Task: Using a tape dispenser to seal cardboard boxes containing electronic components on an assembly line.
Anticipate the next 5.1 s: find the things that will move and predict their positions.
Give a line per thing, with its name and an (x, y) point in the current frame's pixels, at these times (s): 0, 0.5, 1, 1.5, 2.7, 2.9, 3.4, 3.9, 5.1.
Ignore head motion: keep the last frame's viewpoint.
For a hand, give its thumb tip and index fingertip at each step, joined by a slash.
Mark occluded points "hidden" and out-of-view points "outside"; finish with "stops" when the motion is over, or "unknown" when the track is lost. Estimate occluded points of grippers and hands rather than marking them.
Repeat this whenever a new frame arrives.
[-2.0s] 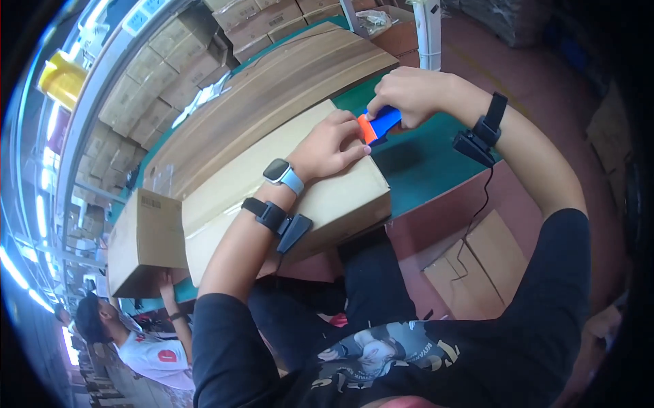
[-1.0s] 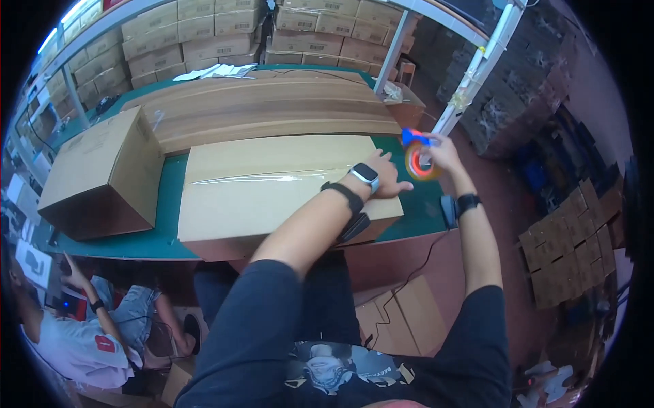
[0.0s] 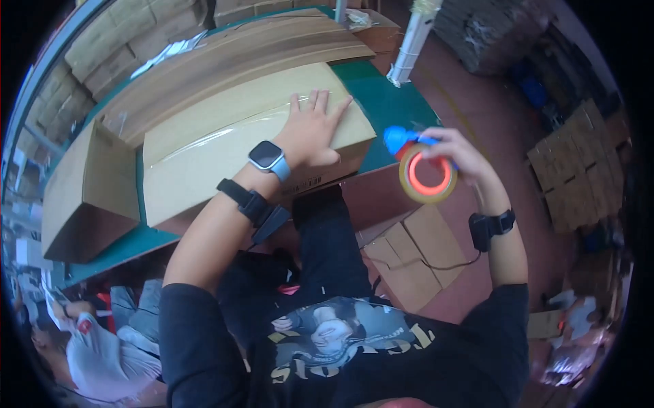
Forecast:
blue and orange tape dispenser with yellow tape roll: (424, 167) (401, 214) (361, 51) (335, 61) (323, 50) (322, 51) (437, 124) (409, 168) (394, 136)
long taped cardboard box: (255, 145) (241, 136) (247, 139) (245, 136) (300, 150) (299, 150) (302, 148) (305, 152) (294, 147)
left hand: (338, 152)/(348, 99) (343, 148)/(361, 135) (316, 208)/(317, 179) (181, 191)/(176, 199) (308, 114)/(298, 87) (305, 116)/(296, 88) (310, 105)/(299, 82) (370, 122)/(387, 100) (225, 199)/(224, 165)
right hand: (421, 143)/(413, 139) (388, 220)/(388, 215) (372, 48)/(357, 48) (348, 59)/(318, 59) (318, 42)/(315, 42) (320, 45)/(316, 47) (432, 114)/(420, 103) (413, 162)/(398, 156) (394, 128)/(399, 96)

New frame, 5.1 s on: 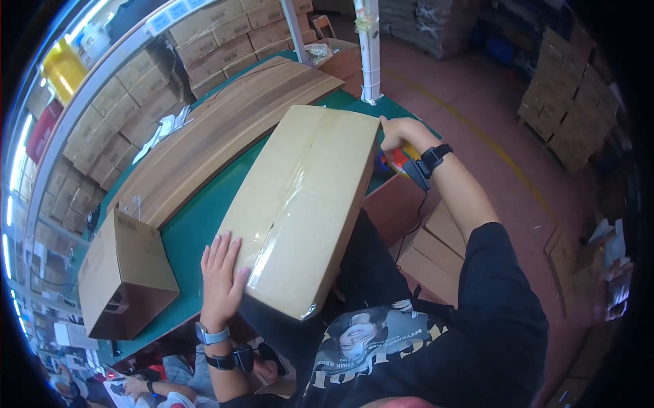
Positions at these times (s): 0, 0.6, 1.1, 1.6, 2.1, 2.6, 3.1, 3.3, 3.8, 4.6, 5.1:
blue and orange tape dispenser with yellow tape roll: (394, 161) (394, 161) (397, 188) (339, 113) (484, 229) (516, 328) (508, 241) (477, 237) (454, 271) (449, 265) (450, 271)
long taped cardboard box: (301, 204) (304, 198) (293, 202) (292, 206) (388, 231) (464, 292) (448, 257) (441, 241) (438, 240) (431, 240) (431, 240)
left hand: (250, 270)/(241, 238) (241, 260)/(237, 242) (224, 279)/(211, 258) (240, 293)/(247, 272) (306, 246)/(305, 238) (420, 255)/(414, 262) (401, 263)/(395, 266) (409, 278)/(403, 270) (425, 280)/(420, 274) (439, 281)/(435, 277) (445, 243)/(443, 239)
right hand: (392, 154)/(387, 119) (385, 155)/(384, 125) (402, 182)/(376, 174) (346, 109)/(339, 115) (489, 234)/(485, 226) (523, 329)/(520, 327) (512, 240)/(505, 239) (480, 239)/(476, 238) (456, 269)/(454, 265) (450, 266)/(447, 265) (451, 261)/(449, 259)

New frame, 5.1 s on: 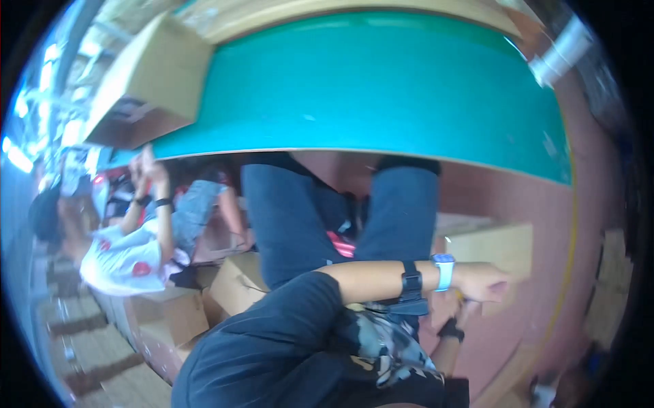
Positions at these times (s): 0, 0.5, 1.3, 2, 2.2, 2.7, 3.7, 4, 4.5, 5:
blue and orange tape dispenser with yellow tape roll: (462, 297) (510, 147) (496, 72) (486, 75) (481, 75) (478, 74) stops
left hand: (496, 299)/(497, 292) (262, 79)/(261, 80) (269, 63)/(268, 67) (272, 65)/(267, 69) stops
right hand: (471, 290)/(471, 286) (513, 163)/(522, 134) (502, 76)/(498, 75) (490, 80)/(492, 78) (485, 80)/(490, 77) (480, 78)/(488, 72) stops

